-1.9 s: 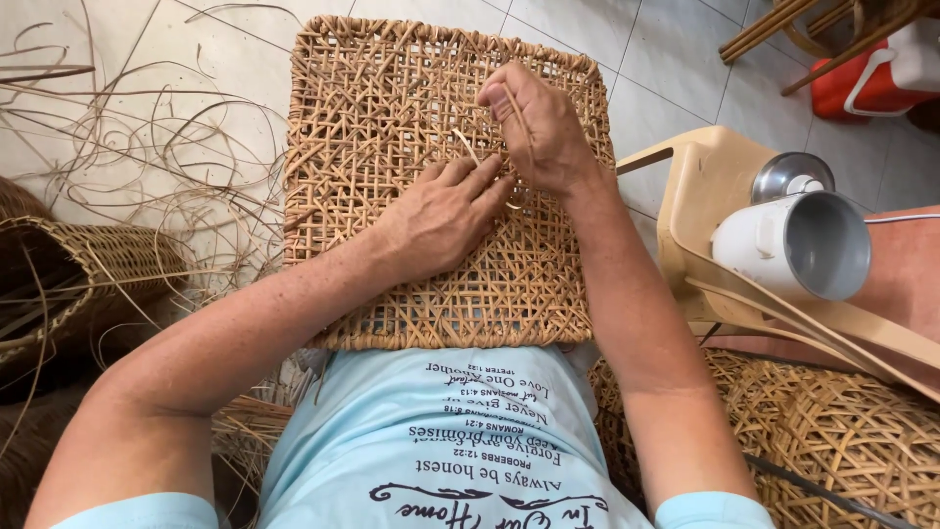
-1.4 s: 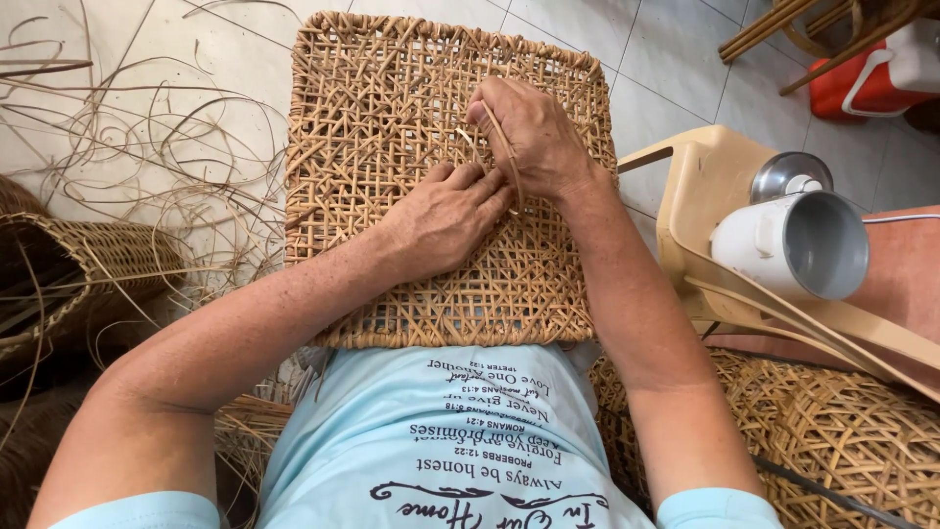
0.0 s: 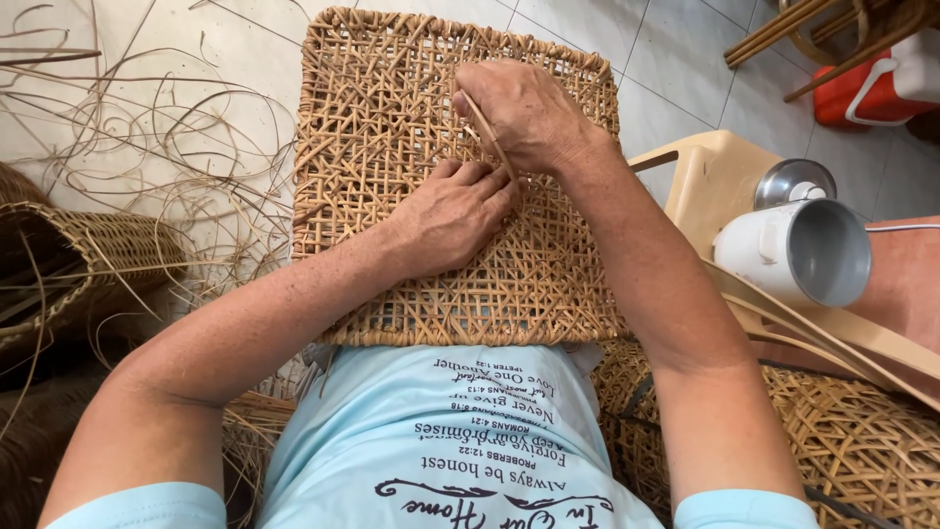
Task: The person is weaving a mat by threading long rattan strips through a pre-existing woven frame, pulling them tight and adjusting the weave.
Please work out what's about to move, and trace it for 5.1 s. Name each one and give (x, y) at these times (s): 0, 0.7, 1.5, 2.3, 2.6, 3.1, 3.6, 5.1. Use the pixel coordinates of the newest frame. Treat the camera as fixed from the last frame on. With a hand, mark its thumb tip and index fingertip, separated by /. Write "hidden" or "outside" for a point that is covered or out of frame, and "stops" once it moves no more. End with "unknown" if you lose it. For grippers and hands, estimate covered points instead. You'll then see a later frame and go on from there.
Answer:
square woven rattan frame: (457, 182) (458, 184) (472, 188) (470, 187) (469, 186) (471, 187) (472, 190) (477, 191)
long thin rattan strip: (491, 138) (535, 151) (535, 140) (526, 155) (533, 153) (541, 156) (527, 155) (366, 46)
left hand: (501, 219)/(523, 179) (507, 228)/(525, 193) (479, 220)/(489, 187) (503, 232)/(521, 199) (505, 231)/(525, 197) (503, 233)/(520, 198) (435, 115)/(456, 75) outside
right hand: (453, 92)/(475, 113) (493, 106)/(485, 121) (501, 103)/(498, 103) (501, 104)/(485, 91) (506, 107)/(489, 101) (515, 116)/(501, 111) (503, 116)/(493, 116) (469, 117)/(459, 110)

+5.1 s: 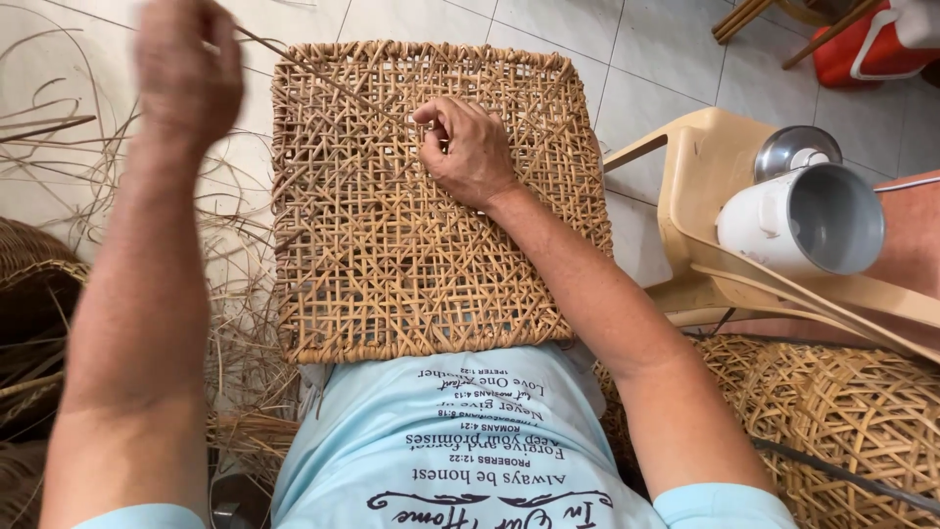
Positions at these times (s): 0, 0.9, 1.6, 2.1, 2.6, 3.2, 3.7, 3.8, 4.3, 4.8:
long thin rattan strip: (323, 76) (381, 106) (338, 61) (352, 62) (369, 63) (457, 66) (496, 96) (491, 104) (460, 130) (443, 134)
left hand: (214, 16)/(220, 29) (400, 110)/(357, 107) unknown
right hand: (430, 130)/(420, 124) (429, 135)/(436, 131) (441, 127)/(435, 123) (362, 80)/(351, 13) (380, 95)/(351, 52) (417, 53)/(402, 51) (466, 75)/(451, 83) (460, 86)/(445, 93) (435, 101)/(424, 110) (421, 102)/(416, 111)

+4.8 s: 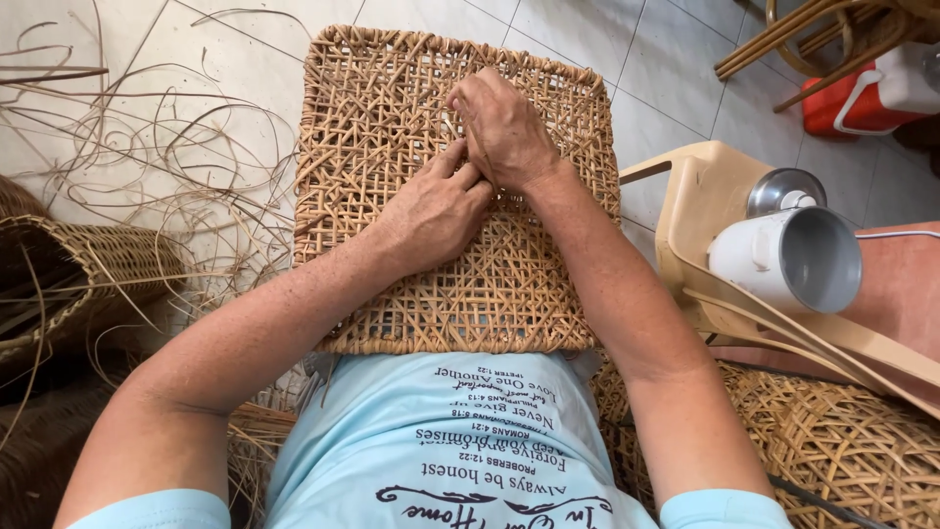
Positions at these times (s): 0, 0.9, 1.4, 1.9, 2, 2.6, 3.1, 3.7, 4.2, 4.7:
long thin rattan strip: (479, 135) (484, 137) (488, 128) (524, 122) (516, 120) (482, 131) (509, 124) (494, 138) (487, 140) (479, 142)
left hand: (488, 208)/(482, 197) (488, 208)/(483, 195) (487, 207)/(483, 196) (437, 119)/(454, 103) (429, 105)/(439, 81) (419, 88)/(413, 116) (440, 121)/(430, 126) (498, 218)/(488, 206) stops
right hand: (462, 100)/(454, 109) (455, 104)/(453, 115) (460, 102)/(447, 109) (485, 85)/(459, 73) (481, 89)/(451, 71) (455, 107)/(437, 93) (497, 86)/(479, 98) (485, 109)/(472, 108) (477, 104)/(467, 108) (467, 104)/(458, 107)

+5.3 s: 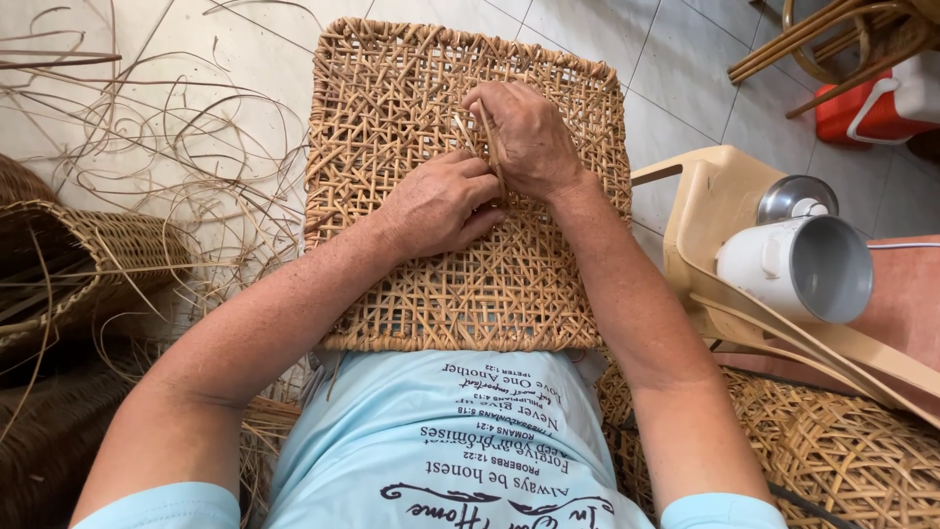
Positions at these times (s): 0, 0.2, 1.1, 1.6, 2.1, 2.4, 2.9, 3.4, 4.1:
long thin rattan strip: (491, 143) (499, 142) (516, 137) (501, 142) (491, 142) (489, 135) (478, 135) (507, 130) (516, 137)
right hand: (478, 105)/(469, 111) (486, 107)/(472, 113) (506, 100)/(488, 104) (489, 109)/(482, 106) (469, 105)/(468, 107) (483, 97)/(479, 107) (469, 93)/(475, 107) (487, 91)/(477, 107) (498, 100)/(484, 105)

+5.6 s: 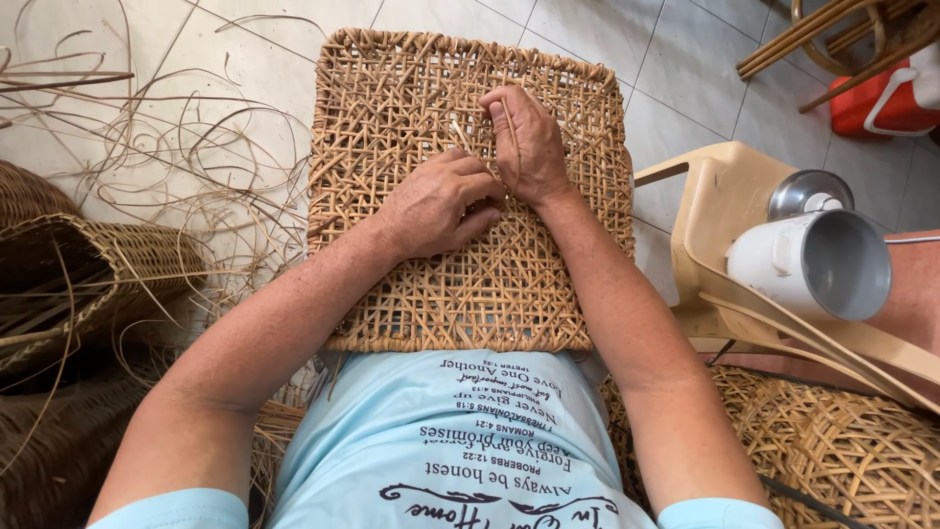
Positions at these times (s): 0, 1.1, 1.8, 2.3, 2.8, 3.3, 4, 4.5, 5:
long thin rattan strip: (514, 141) (504, 136) (501, 142) (502, 141) (503, 139) (505, 138) (514, 139) (499, 143) (494, 141)
left hand: (502, 215)/(503, 199) (502, 215)/(500, 199) (502, 216)/(502, 199) (502, 216)/(501, 199) (503, 216)/(503, 198) (503, 216)/(500, 200) (503, 216)/(501, 201) (465, 132)/(464, 115) (444, 100)/(422, 100)
right hand: (496, 103)/(484, 107) (487, 108)/(479, 107) (478, 114)/(470, 106) (478, 112)/(471, 105) (484, 109)/(476, 107) (488, 108)/(479, 108) (499, 107)/(487, 110) (486, 107)/(479, 111) (479, 112)/(467, 104)

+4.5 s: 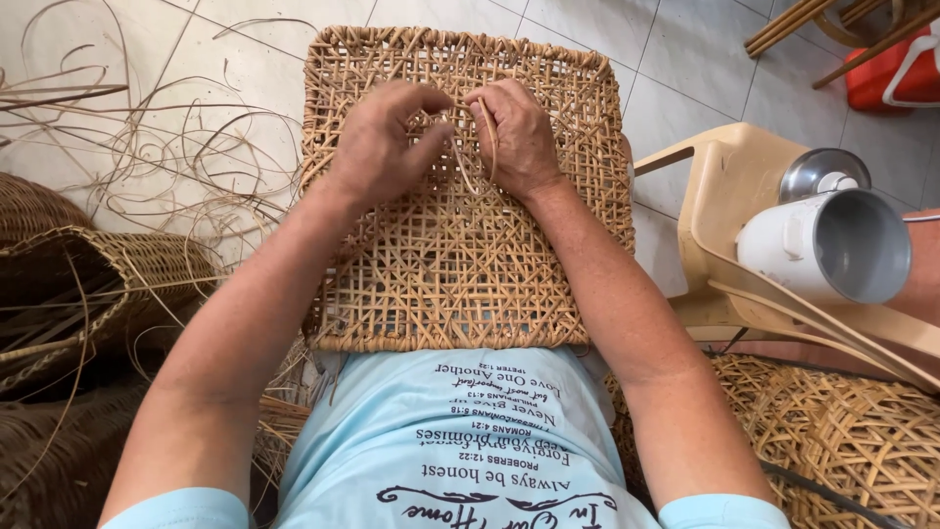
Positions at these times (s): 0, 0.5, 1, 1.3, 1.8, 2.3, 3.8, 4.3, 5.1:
long thin rattan strip: (491, 138) (485, 136) (449, 136) (446, 138) (388, 73) (322, 49) (406, 85) (419, 60) (428, 95)
left hand: (453, 128)/(451, 112) (433, 97)/(412, 98) (392, 72)/(389, 78) (393, 72)/(388, 78) (294, 14)/(295, 28) outside outside/(355, 3) outside outside/(402, 26)
right hand: (475, 102)/(469, 107) (468, 107)/(456, 100) (454, 130)/(450, 86) (415, 146)/(438, 89) (445, 112)/(440, 102) (460, 115)/(451, 108) (453, 116)/(447, 121) (477, 109)/(461, 106) (634, 271)/(640, 240)

